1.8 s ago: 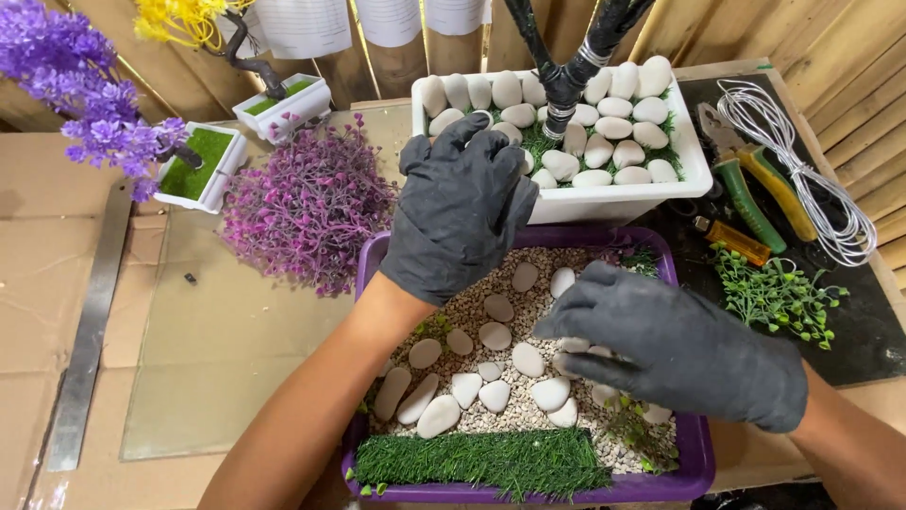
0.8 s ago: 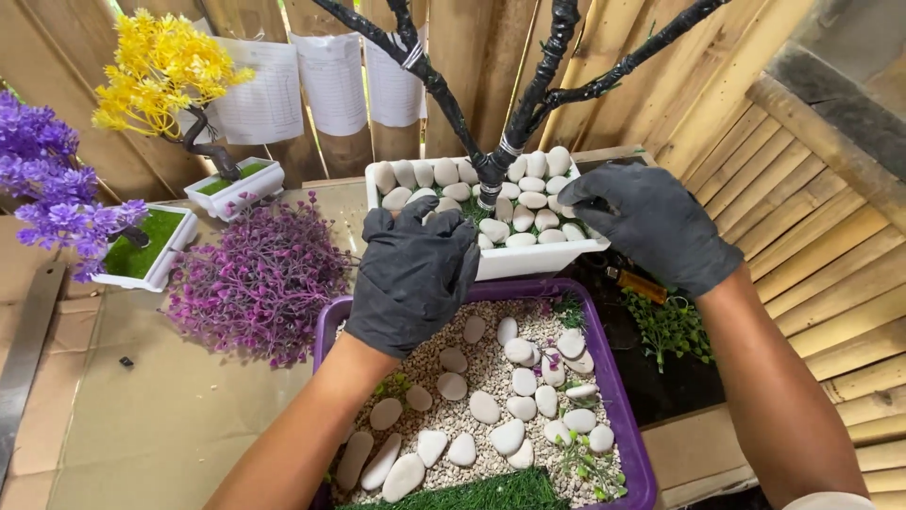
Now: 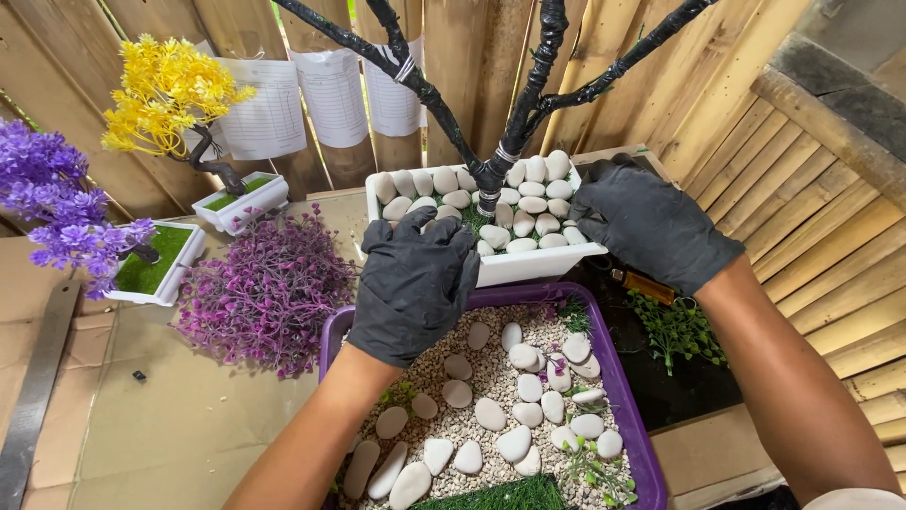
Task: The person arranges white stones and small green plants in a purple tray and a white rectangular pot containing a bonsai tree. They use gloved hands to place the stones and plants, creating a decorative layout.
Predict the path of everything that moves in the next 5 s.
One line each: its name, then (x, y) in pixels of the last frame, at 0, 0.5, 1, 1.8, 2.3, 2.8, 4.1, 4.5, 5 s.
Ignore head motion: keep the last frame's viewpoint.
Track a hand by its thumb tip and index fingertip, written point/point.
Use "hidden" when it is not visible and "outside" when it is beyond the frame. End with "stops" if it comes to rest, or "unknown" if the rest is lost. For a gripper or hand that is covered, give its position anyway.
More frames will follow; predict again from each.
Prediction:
left hand: (473, 257)/(468, 239) (473, 254)/(465, 241) (473, 255)/(466, 240) (475, 254)/(466, 240) (473, 253)/(465, 241) (473, 254)/(466, 239) (567, 272)/(559, 209) (557, 290)/(558, 213) (514, 293)/(514, 235)
right hand: (576, 223)/(579, 222) (573, 221)/(577, 222) (564, 228)/(577, 222) (566, 236)/(572, 225) (581, 222)/(556, 219) (593, 217)/(562, 207) (565, 219)/(573, 222) (555, 220)/(556, 198) (535, 278)/(524, 213)

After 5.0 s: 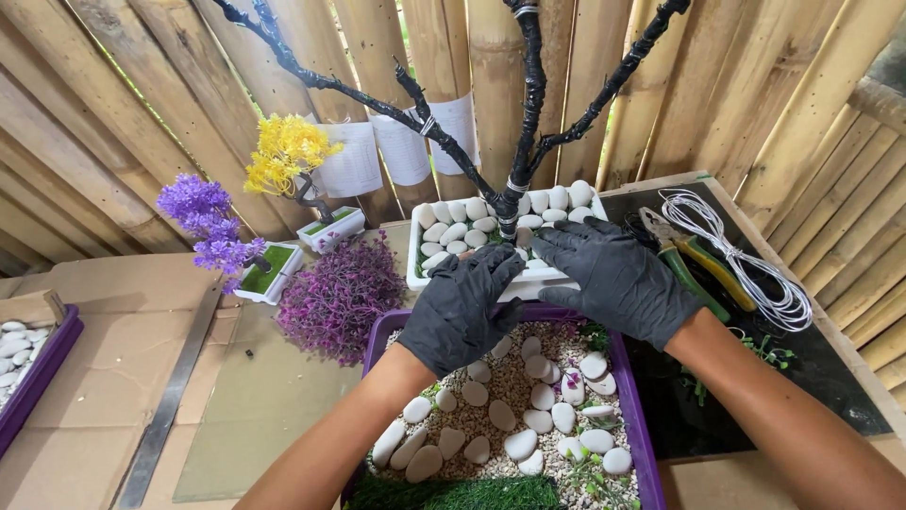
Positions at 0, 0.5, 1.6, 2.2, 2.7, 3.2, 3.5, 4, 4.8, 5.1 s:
oval white pebble: (446, 399) (446, 399) (446, 399) (446, 399) (446, 399) (446, 399) (449, 402) (466, 324) (487, 226) hidden
left hand: (522, 309)/(521, 258) (517, 314)/(516, 254) (432, 416)/(418, 369) (440, 393)/(438, 357) (444, 415)/(442, 379) (420, 384)/(428, 353) (453, 399)/(443, 359) (449, 413)/(442, 361) (491, 238)/(493, 219) (483, 246)/(479, 237)
right hand: (536, 296)/(529, 239) (523, 303)/(515, 234) (469, 387)/(472, 369) (480, 385)/(478, 360) (472, 397)/(473, 373) (475, 399)/(479, 371) (475, 395)/(479, 371) (473, 395)/(476, 368) (478, 381)/(471, 352) (479, 386)/(474, 358)

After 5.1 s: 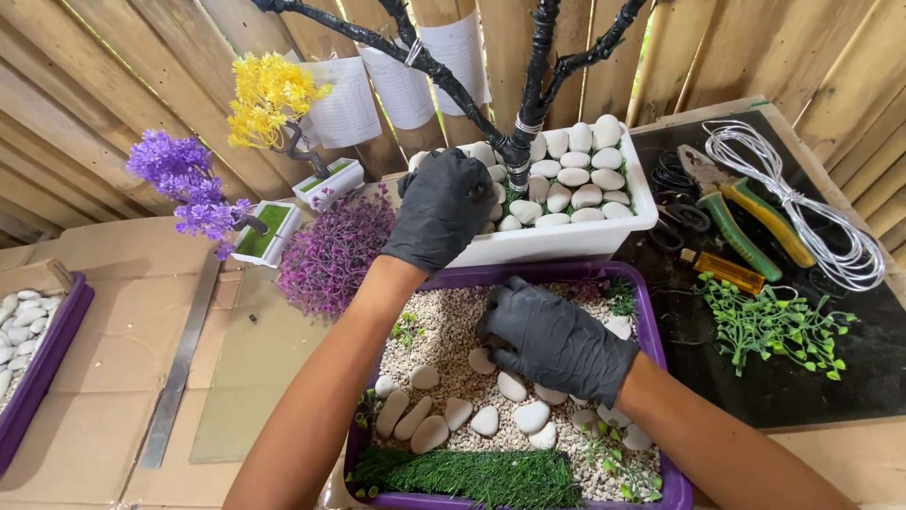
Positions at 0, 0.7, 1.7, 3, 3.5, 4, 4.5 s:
left hand: (491, 197)/(486, 187) (492, 190)/(489, 184) (495, 190)/(489, 186) (487, 204)/(486, 187) (487, 210)/(486, 192) (480, 215)/(470, 195) (480, 215)/(471, 193)
right hand: (487, 350)/(482, 321) (487, 352)/(489, 324) (488, 354)/(488, 326) (504, 260)/(507, 240) (485, 250)/(479, 196) (491, 247)/(481, 197) (486, 253)/(485, 201)

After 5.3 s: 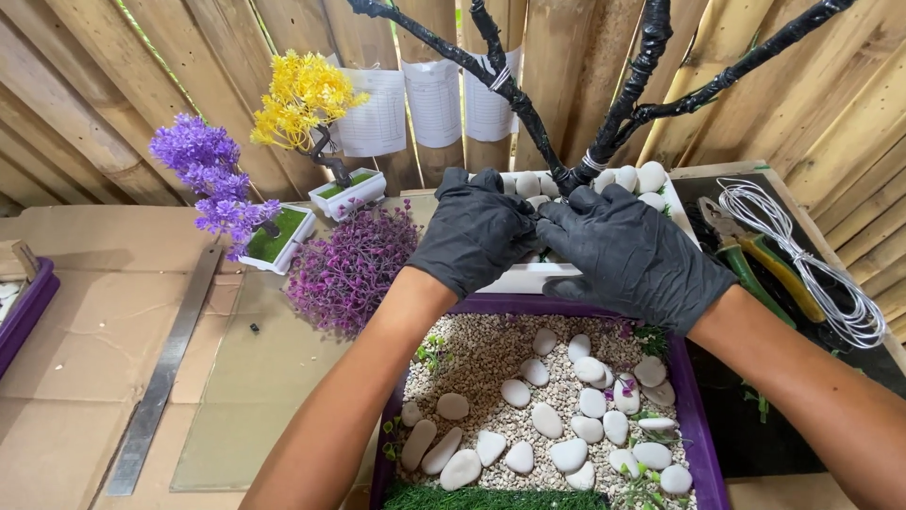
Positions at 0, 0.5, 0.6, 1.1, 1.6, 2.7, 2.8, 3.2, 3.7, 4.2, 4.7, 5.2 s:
left hand: (530, 243)/(525, 229) (536, 243)/(525, 225) (531, 239)/(521, 228) (533, 239)/(518, 230) (533, 234)/(523, 211) (537, 245)/(535, 216) (535, 250)/(537, 218) (526, 238)/(525, 218) (531, 251)/(530, 202) (539, 274)/(541, 202) (514, 293)/(516, 211) (509, 292)/(519, 222)
right hand: (543, 290)/(536, 227) (556, 285)/(555, 232) (561, 290)/(564, 240) (550, 285)/(546, 234) (539, 290)/(550, 231) (544, 288)/(546, 225) (545, 291)/(549, 229) (543, 293)/(552, 234) (541, 291)/(546, 215) (554, 286)/(553, 224) (560, 283)/(563, 243) (558, 277)/(567, 250)

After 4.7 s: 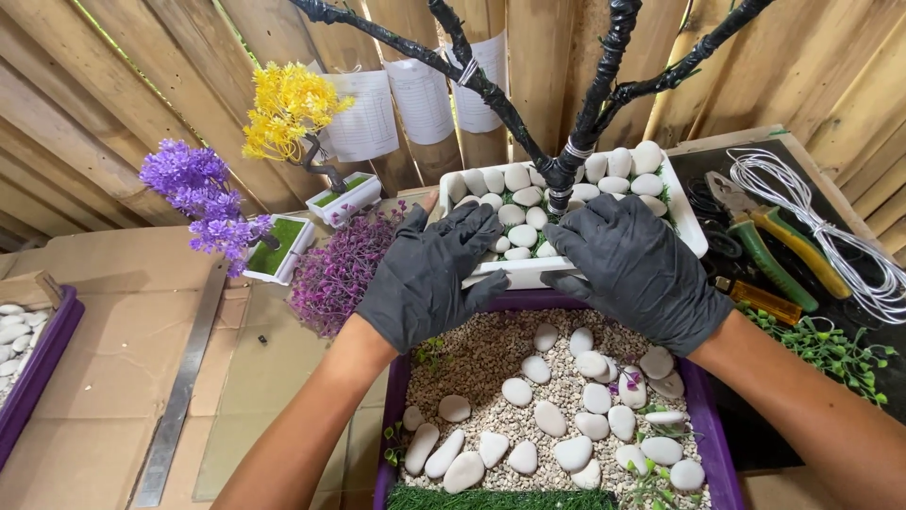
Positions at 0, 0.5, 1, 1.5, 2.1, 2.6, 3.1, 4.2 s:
left hand: (504, 293)/(500, 209) (501, 292)/(506, 219) (522, 287)/(532, 224) (526, 285)/(527, 219) (532, 288)/(531, 214) (493, 306)/(493, 232) (497, 294)/(500, 221) (495, 303)/(493, 247)
right hand: (553, 279)/(553, 238) (550, 273)/(558, 245) (545, 284)/(539, 221) (543, 285)/(537, 223) (537, 288)/(536, 225) (534, 282)/(526, 224) (529, 285)/(520, 225) (527, 291)/(520, 242)

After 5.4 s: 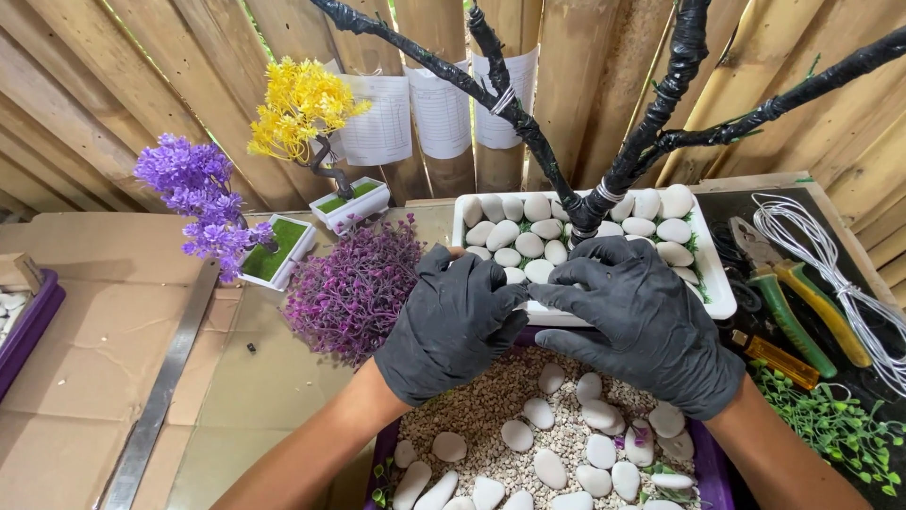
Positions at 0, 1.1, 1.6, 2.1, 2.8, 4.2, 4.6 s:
left hand: (532, 316)/(528, 283) (527, 319)/(527, 251) (527, 332)/(525, 269) (531, 335)/(533, 281) (529, 339)/(538, 285) (525, 332)/(534, 291) (523, 338)/(527, 290)
right hand: (540, 343)/(544, 303) (538, 343)/(542, 256) (535, 333)/(551, 270) (542, 332)/(568, 295) (551, 332)/(583, 276) (634, 328)/(640, 255) (623, 334)/(634, 236)

